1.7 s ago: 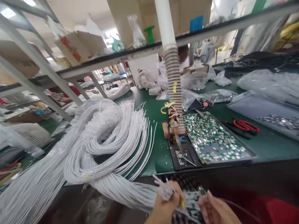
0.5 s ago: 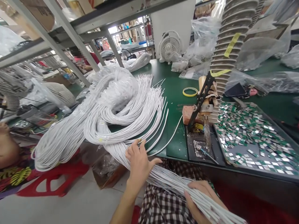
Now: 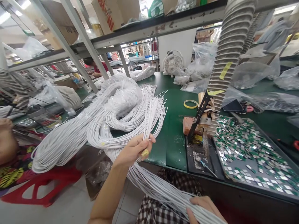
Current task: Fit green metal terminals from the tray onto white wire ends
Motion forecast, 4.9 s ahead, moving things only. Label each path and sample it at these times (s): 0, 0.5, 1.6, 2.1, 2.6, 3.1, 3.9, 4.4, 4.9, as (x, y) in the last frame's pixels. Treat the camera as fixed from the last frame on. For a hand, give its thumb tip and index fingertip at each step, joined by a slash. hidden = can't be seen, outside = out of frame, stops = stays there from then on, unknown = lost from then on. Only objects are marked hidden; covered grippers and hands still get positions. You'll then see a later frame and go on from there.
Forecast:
bundle of white wires: (182, 200) (202, 221) (183, 185) (185, 182) (184, 175) (189, 170) (181, 171) (178, 178) (176, 175)
thin metal scraper tool: (208, 168) (208, 168) (208, 168) (208, 168) (208, 168) (213, 171) (221, 175) (212, 178) (227, 187)
green metal terminal: hidden hidden hidden hidden hidden (215, 168) (204, 175) (204, 184) (200, 180)
thin solder wire: hidden hidden (229, 208) (241, 209) (254, 195) (241, 189) (225, 188) (243, 188) (235, 194)
left hand: (148, 137)/(153, 144) outside (203, 186)/(201, 200) (201, 184)/(203, 189) (205, 183)/(203, 180) (200, 171)/(203, 182) (194, 172)/(198, 181) (198, 176)/(196, 188) (194, 174)/(193, 185)

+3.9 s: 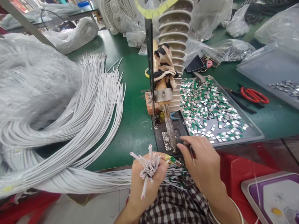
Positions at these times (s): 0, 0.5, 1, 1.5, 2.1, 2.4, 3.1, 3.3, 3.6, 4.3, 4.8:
bundle of white wires: (149, 169) (142, 190) (140, 182) (143, 170) (155, 159) (156, 159) (162, 166) (158, 162) (154, 157) (161, 167) (163, 179)
thin metal scraper tool: (191, 151) (182, 165) (198, 169) (181, 149) hidden hidden hidden hidden hidden hidden (180, 150)
green metal terminal: (174, 161) (175, 177) (170, 170) (171, 162) (177, 152) (177, 152) (177, 154) (177, 155) (175, 151) (178, 158) hidden
thin solder wire: (195, 167) (214, 169) (207, 178) (188, 176) (203, 179) (200, 179) (202, 176) (203, 181) (206, 181) (204, 175) (207, 189)
left hand: (163, 162)/(168, 172) (167, 172)/(166, 185) (163, 168)/(164, 180) (159, 163)/(163, 173) (167, 155)/(172, 164) (168, 153)/(172, 161) (172, 158)/(174, 170) (169, 158)/(170, 168) (167, 154)/(169, 164) (172, 164)/(172, 173) (178, 178)/(184, 183)
right hand: (182, 144)/(180, 140) (178, 153)/(176, 171) (181, 161)/(182, 168) (177, 142)/(175, 144) (187, 160)/(181, 154) (186, 160)/(180, 152) (181, 155)/(179, 160) (184, 156)/(177, 153) (187, 156)/(182, 156) (186, 158)/(180, 155) (182, 174)/(180, 178)

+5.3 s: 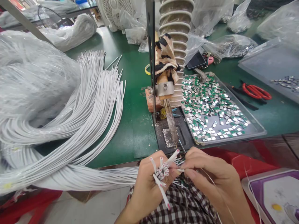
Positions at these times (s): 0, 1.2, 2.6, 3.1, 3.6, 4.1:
bundle of white wires: (161, 171) (157, 162) (160, 159) (154, 153) (158, 158) hidden
thin solder wire: (211, 180) (206, 171) (203, 176) (207, 178) (208, 181) (210, 190)
left hand: (179, 167)/(177, 178) (170, 155)/(175, 163) (172, 154)/(173, 166) (168, 150)/(167, 161) (171, 156)/(170, 165) unknown
right hand: (185, 167)/(183, 177) (181, 153)/(181, 152) (184, 151)/(178, 150) (187, 151)/(181, 149) (190, 153)/(183, 149) (184, 171)/(182, 168)

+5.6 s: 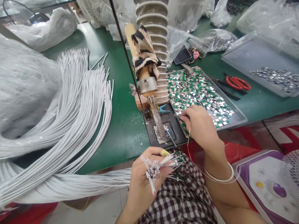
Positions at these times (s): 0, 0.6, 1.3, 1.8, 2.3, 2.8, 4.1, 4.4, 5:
bundle of white wires: (153, 169) (147, 157) (145, 155) (146, 155) (144, 154) (151, 156) (146, 151) stops
green metal terminal: hidden (169, 145) (169, 146) (169, 143) (168, 142) hidden (166, 142) stops
thin solder wire: (188, 143) (197, 165) (196, 155) (195, 165) (195, 165) (197, 160) (191, 165) (188, 166) (190, 168)
left hand: (169, 164)/(171, 166) (160, 150)/(167, 158) (160, 150)/(165, 159) (159, 147)/(163, 156) (158, 147)/(163, 156) (162, 151)/(165, 155) (158, 147)/(159, 158) (157, 146)/(157, 158) (157, 148)/(159, 160)
right hand: (185, 115)/(183, 119) (171, 150)/(172, 151) (212, 157)/(183, 157) (181, 142)/(182, 146) (175, 146)/(175, 148) (188, 143)/(180, 146) (175, 148)/(177, 147) (173, 149)/(175, 148) unknown

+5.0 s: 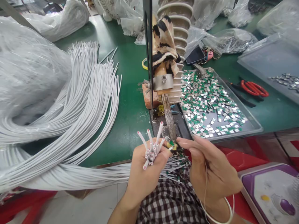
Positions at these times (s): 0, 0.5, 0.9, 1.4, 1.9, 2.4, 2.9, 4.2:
bundle of white wires: (151, 151) (152, 150) (154, 159) (130, 174) (138, 195) (153, 185) (153, 172) (156, 161)
green metal terminal: (172, 144) (176, 144) (175, 150) hidden hidden hidden hidden hidden
thin solder wire: (201, 175) (202, 177) (208, 176) (219, 177) (185, 214) (210, 201) (210, 193) (199, 173)
left hand: (164, 149)/(167, 163) (166, 148)/(165, 163) (167, 154)/(170, 168) (143, 160)/(159, 175) (152, 187)/(176, 173) (174, 182)/(176, 186) (170, 167)/(170, 180) (169, 153)/(177, 163)

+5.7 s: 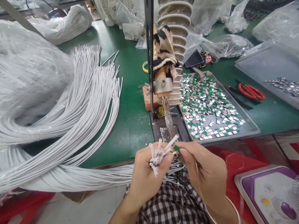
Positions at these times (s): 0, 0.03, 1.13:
bundle of white wires: (157, 157) (155, 158) (155, 166)
thin solder wire: (198, 173) (202, 167) (210, 176)
left hand: (168, 152)/(172, 163) (167, 152)/(171, 163) (173, 161)/(176, 172)
right hand: (183, 149)/(176, 146) (184, 149)/(178, 144) (183, 159)/(185, 162)

